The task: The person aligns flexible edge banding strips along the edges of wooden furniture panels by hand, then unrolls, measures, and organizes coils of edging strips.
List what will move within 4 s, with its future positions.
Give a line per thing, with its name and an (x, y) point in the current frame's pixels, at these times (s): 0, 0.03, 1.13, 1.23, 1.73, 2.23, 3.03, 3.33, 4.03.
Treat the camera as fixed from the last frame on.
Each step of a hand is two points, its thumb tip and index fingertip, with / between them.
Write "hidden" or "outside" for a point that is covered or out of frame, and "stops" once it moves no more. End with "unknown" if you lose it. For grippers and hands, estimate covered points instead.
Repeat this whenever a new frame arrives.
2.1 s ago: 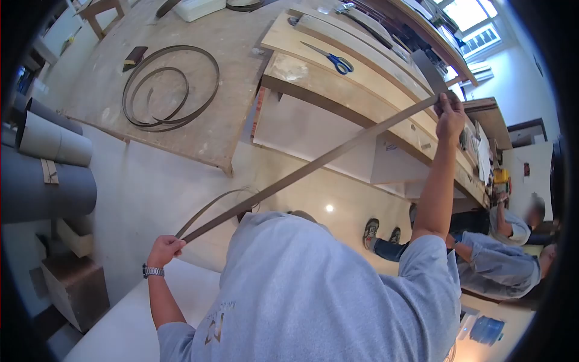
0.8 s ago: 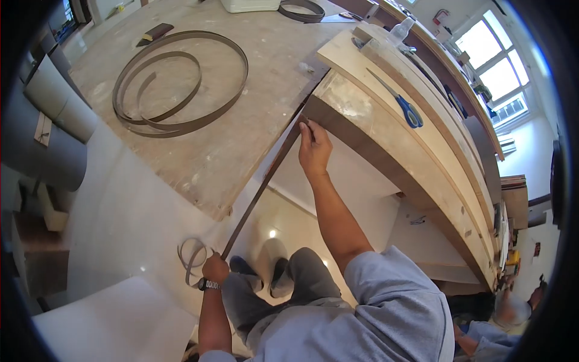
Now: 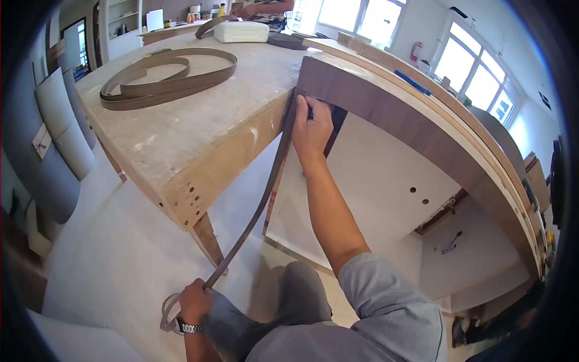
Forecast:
long brown edge banding strip: (260, 210) (260, 210) (288, 217) (280, 223) (292, 205) (433, 97) outside outside outside
left hand: (207, 289)/(203, 287) (208, 288)/(204, 287) (213, 280)/(206, 277) (210, 282)/(205, 281) (192, 325)/(186, 322) (125, 358)/(119, 348) unknown
right hand: (302, 99)/(306, 99) (302, 99)/(306, 99) (305, 110)/(307, 111) (305, 122)/(308, 124) (424, 83)/(426, 80) (480, 27)/(478, 33) outside outside outside

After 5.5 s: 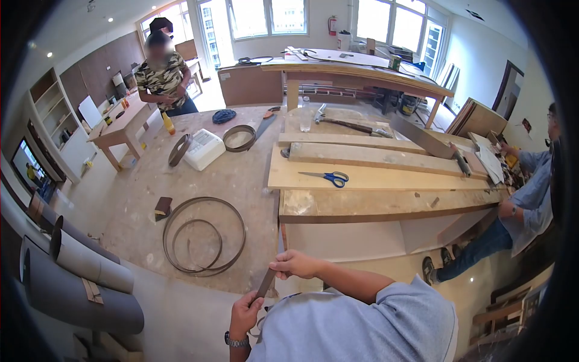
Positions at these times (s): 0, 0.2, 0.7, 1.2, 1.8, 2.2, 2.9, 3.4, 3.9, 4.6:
long brown edge banding strip: (265, 285) (267, 284) (267, 289) (270, 285) (270, 288) (264, 289) (228, 290) (181, 297) (115, 302) (90, 258)
left hand: (262, 300)/(262, 296) (263, 300)/(262, 296) (263, 303)/(264, 298) (265, 301)/(263, 291) (265, 300)/(261, 290) (263, 301)/(257, 289) (126, 348)/(122, 344) (88, 341)/(84, 338) (65, 330)/(65, 330) (47, 284)/(46, 282)
right hand: (271, 264)/(277, 273) (274, 267)/(275, 274) (275, 275)/(281, 278) (279, 268)/(279, 274) (281, 275)/(286, 277) (274, 270)/(278, 270) (384, 138)/(378, 139) (391, 140)/(383, 141) (349, 157)/(342, 155) (251, 162)/(249, 163)

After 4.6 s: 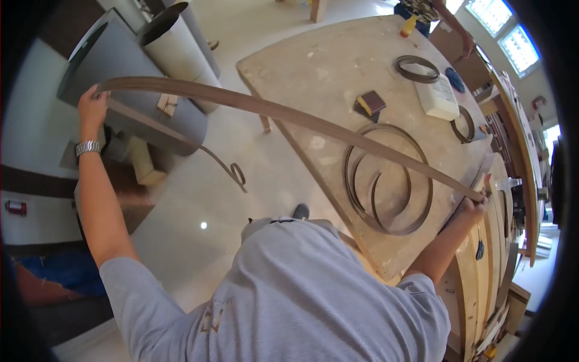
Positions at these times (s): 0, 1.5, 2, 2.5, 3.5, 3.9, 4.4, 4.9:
long brown edge banding strip: (267, 109) outside outside outside outside outside outside outside
left hand: (106, 92)/(107, 86) outside outside outside outside outside outside outside
right hand: (485, 195)/(484, 195) (337, 57)/(334, 55) (302, 51)/(301, 48) (342, 31)/(350, 33) outside outside (434, 4)/(433, 5) (442, 6)/(442, 6)

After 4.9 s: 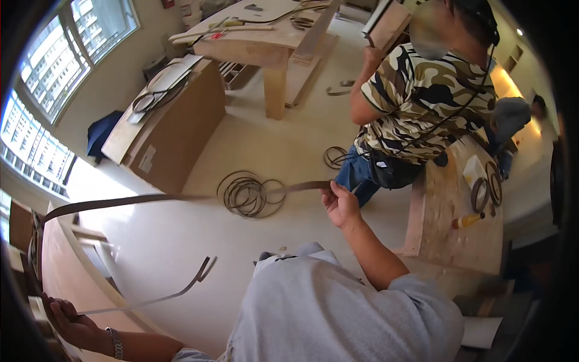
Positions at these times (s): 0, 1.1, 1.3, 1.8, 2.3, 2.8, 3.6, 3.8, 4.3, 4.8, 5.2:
long brown edge banding strip: (145, 198) (182, 41) (169, 39) (154, 36) (120, 87) (117, 191) (196, 3) (181, 67) (220, 44) (254, 65) (253, 60)
left hand: (51, 303)/(45, 291) (93, 64)/(95, 60) (97, 59)/(98, 54) (61, 101)/(61, 95) (43, 160)/(41, 155) (75, 199)/(75, 196) (73, 109)/(68, 107) (88, 70)/(83, 67) outside/(176, 1) (188, 53)/(182, 54) (127, 198)/(118, 216)
right hand: (335, 182)/(331, 182) (290, 100)/(286, 100) (294, 93)/(291, 93) (287, 113)/(285, 114) (283, 105)/(282, 106) (291, 128)/(289, 129) (301, 65)/(301, 63) (306, 43)/(306, 40) (334, 29)/(335, 28) (335, 25)/(332, 23) (292, 16)/(291, 17)

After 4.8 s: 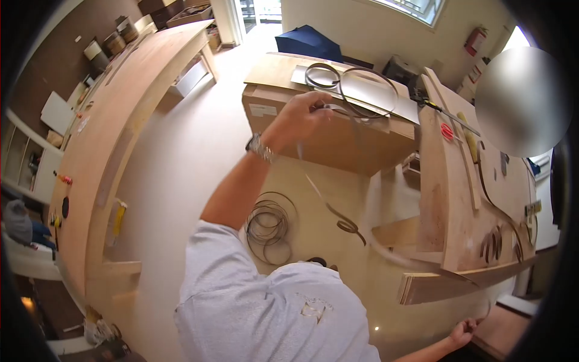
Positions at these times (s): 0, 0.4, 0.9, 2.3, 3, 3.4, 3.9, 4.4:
long brown edge banding strip: (375, 243) (407, 221) (423, 255) (453, 294) (446, 305) (447, 296) (450, 298) (451, 298)
left hand: (332, 117)/(332, 105) (128, 144)/(112, 144) (150, 207)/(151, 208) (434, 301)/(436, 294) outside outside outside outside
right hand: (476, 326)/(481, 319) (488, 268)/(488, 265) (445, 260)/(446, 257) (469, 289)/(468, 287) (466, 287)/(464, 286) (466, 283)/(463, 281) (468, 285)/(466, 284) (469, 286)/(466, 285)

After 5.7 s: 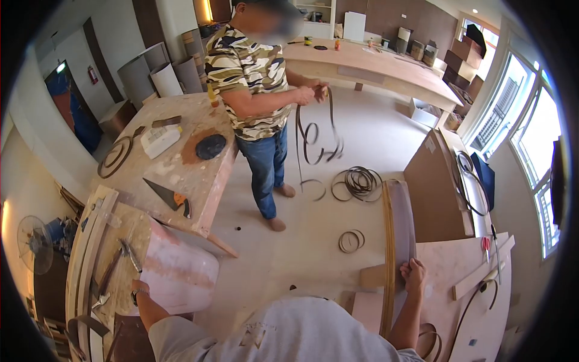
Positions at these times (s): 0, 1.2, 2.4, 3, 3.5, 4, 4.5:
long brown edge banding strip: (405, 217) (406, 216) (411, 253) (405, 340) outside outside outside
left hand: (140, 284)/(140, 284) (141, 286)/(138, 288) (403, 297)/(419, 288) (399, 346)/(407, 339) outside outside outside
right hand: (413, 259)/(410, 259) (413, 259)/(410, 259) (403, 342)/(401, 342) outside unknown

